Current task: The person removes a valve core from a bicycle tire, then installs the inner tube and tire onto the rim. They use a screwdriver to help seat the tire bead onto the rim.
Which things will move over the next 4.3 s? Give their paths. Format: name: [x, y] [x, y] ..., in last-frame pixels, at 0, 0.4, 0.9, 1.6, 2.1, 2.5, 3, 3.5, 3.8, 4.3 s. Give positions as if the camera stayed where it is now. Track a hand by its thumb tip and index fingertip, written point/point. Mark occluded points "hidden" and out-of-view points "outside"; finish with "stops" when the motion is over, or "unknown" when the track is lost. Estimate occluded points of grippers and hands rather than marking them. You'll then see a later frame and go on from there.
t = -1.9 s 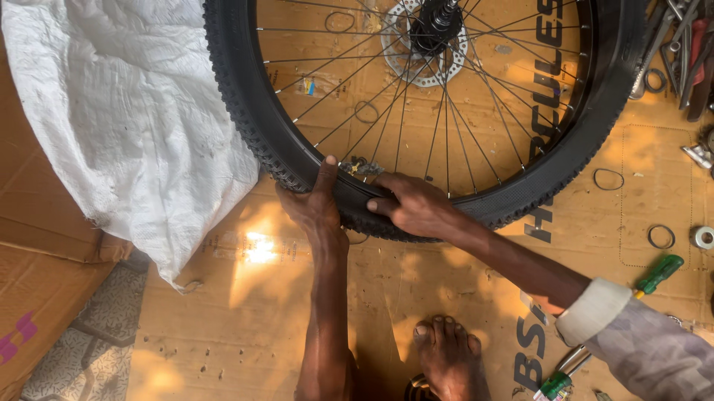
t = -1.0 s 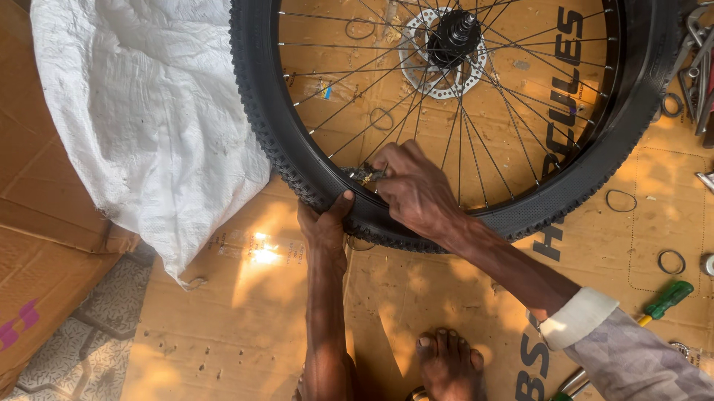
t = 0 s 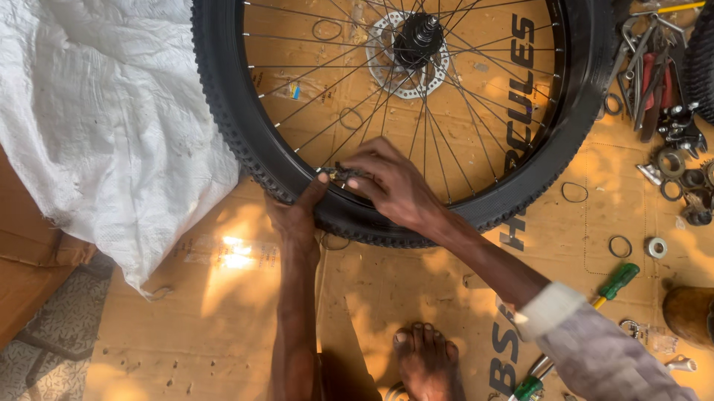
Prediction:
left hand: [324, 177]/[294, 166] [274, 138]/[283, 141] [278, 134]/[274, 133] [248, 96]/[223, 111] [334, 172]/[285, 182] [328, 176]/[278, 169] [314, 169]/[279, 149] [299, 151]/[272, 138] [288, 139]/[247, 136] [329, 172]/[300, 183]
right hand: [353, 183]/[352, 173] [383, 208]/[382, 197] [371, 213]/[381, 209] [405, 258]/[406, 200] [376, 250]/[385, 206] [377, 210]/[382, 192] [363, 211]/[362, 203] [342, 207]/[353, 196] [343, 215]/[352, 187] [379, 246]/[384, 216]

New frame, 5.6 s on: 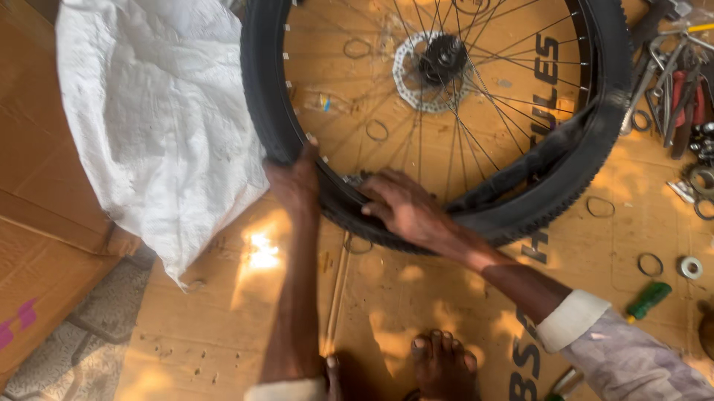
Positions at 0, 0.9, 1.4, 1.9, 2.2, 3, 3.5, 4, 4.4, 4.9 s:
left hand: [315, 137]/[274, 150] [378, 257]/[374, 218] [378, 262]/[381, 223] [379, 264]/[379, 227] [379, 264]/[383, 224] [341, 168]/[323, 181] [336, 180]/[327, 173] [331, 172]/[329, 167] [258, 113]/[289, 117] [301, 109]/[286, 120]
right hand: [366, 210]/[369, 191] [489, 263]/[468, 220] [482, 265]/[466, 223] [430, 262]/[433, 227] [422, 262]/[416, 231] [383, 209]/[389, 206] [376, 210]/[371, 211] [363, 212]/[365, 201] [372, 208]/[367, 199] [368, 219]/[369, 206]

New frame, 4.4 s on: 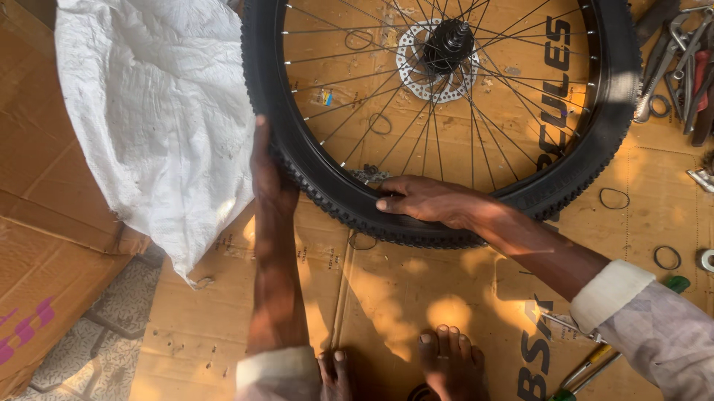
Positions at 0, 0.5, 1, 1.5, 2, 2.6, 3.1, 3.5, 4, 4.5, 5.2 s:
left hand: [258, 112]/[290, 114] [301, 106]/[287, 117] [291, 76]/[241, 84] [398, 253]/[403, 196] [391, 241]/[380, 206] [357, 178]/[327, 177] [356, 181]/[323, 168] [351, 180]/[330, 166] [318, 165]/[321, 162] [339, 160]/[305, 160] [369, 188]/[354, 162]
right hand: [376, 205]/[372, 195] [373, 215]/[374, 202] [413, 249]/[405, 196] [420, 257]/[422, 221] [410, 260]/[409, 229] [386, 221]/[395, 210] [372, 208]/[367, 210] [369, 210]/[364, 201] [364, 210]/[360, 201] [361, 209]/[362, 197] [427, 261]/[422, 206]

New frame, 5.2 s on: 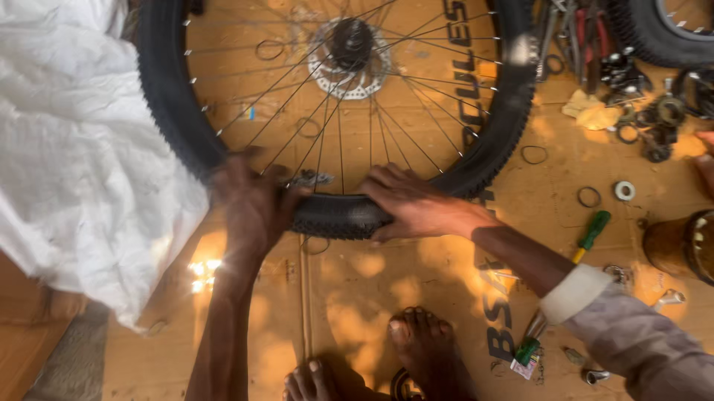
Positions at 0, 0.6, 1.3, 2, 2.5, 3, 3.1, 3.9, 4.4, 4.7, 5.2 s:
bicycle wheel with black knobby tire: [346, 56] [349, 57] [351, 59] [340, 73] [352, 72] [350, 64] [350, 66] [342, 61] [337, 59] stops
yellow-shaft screwdriver with green handle: [576, 260] [576, 260] [576, 260] [576, 260] [569, 243] [541, 137] [494, 144] [396, 168] [378, 139] [369, 135] [337, 233]
left hand: [306, 191]/[283, 168] [328, 250]/[316, 210] [332, 248]/[321, 190] [267, 177]/[243, 202] [292, 184]/[271, 187] [293, 186]/[264, 187] [293, 187]/[266, 188] [291, 185]/[263, 185] [293, 186]/[267, 187] stops
right hand: [374, 248]/[359, 197] [374, 242]/[366, 208] [399, 228]/[387, 199] [552, 264]/[580, 257] [572, 243]/[564, 232] [587, 154]/[520, 159] [516, 187]/[479, 177] [423, 171]/[414, 170] [415, 139]/[405, 141] [404, 138]/[393, 140] [374, 285]/[364, 264]

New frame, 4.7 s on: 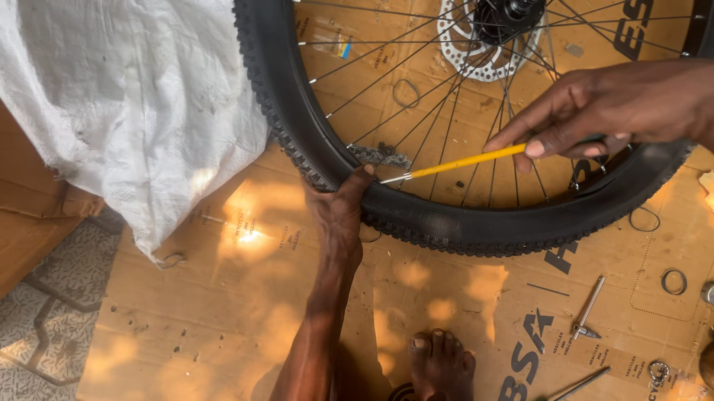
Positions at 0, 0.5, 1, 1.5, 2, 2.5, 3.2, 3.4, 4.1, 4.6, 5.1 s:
bicycle wheel with black knobby tire: [493, 27] [493, 36] [494, 33] [495, 44] [492, 47] [492, 37] [494, 37] [493, 42] [497, 35] [501, 36] [492, 41]
yellow-shaft screwdriver with green handle: [500, 154] [425, 265] [431, 282] [509, 220] [517, 175] [514, 164] [409, 286] [448, 236] [409, 176] [414, 175] [501, 226]
left hand: [370, 170]/[337, 158] [368, 170]/[339, 157] [330, 158]/[322, 148] [368, 158]/[334, 163] [375, 177]/[354, 169] [375, 175]/[355, 167] [343, 174]/[341, 166] [340, 166]/[337, 157] [357, 155]/[327, 147] [376, 161]/[349, 153] [372, 165]/[343, 158]
right hand: [523, 161]/[502, 154] [434, 329]/[423, 292] [435, 332]/[439, 270] [541, 235]/[520, 216] [557, 175]/[522, 170] [544, 168]/[500, 161] [399, 346]/[394, 295] [453, 278]/[461, 237] [410, 218]/[411, 194] [410, 207]/[407, 185] [528, 253]/[500, 220]

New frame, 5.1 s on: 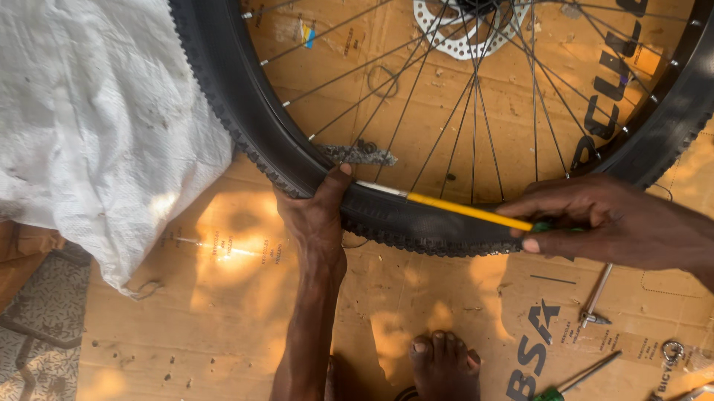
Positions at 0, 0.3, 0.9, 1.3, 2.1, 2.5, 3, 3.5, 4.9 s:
bicycle wheel with black knobby tire: [471, 11] [468, 14] [459, 12] [445, 16] [459, 10] [465, 19] [473, 7] [475, 4] outside
yellow-shaft screwdriver with green handle: [496, 218] [500, 185] [482, 146] [487, 176] [421, 264] [409, 318] [459, 276] [406, 293] [406, 293]
left hand: [348, 167]/[317, 161] [348, 167]/[317, 162] [348, 170]/[313, 162] [344, 171]/[309, 163] [338, 177]/[315, 168] [304, 170]/[312, 158] [317, 160]/[306, 151] [304, 148]/[293, 140] [346, 171]/[309, 167]
right hand: [527, 246]/[495, 210] [546, 197]/[514, 183] [523, 140]/[504, 149] [535, 178]/[504, 175] [450, 290]/[452, 266] [424, 348]/[417, 301] [481, 276]/[485, 269] [400, 265]/[412, 200] [365, 194]/[373, 184]

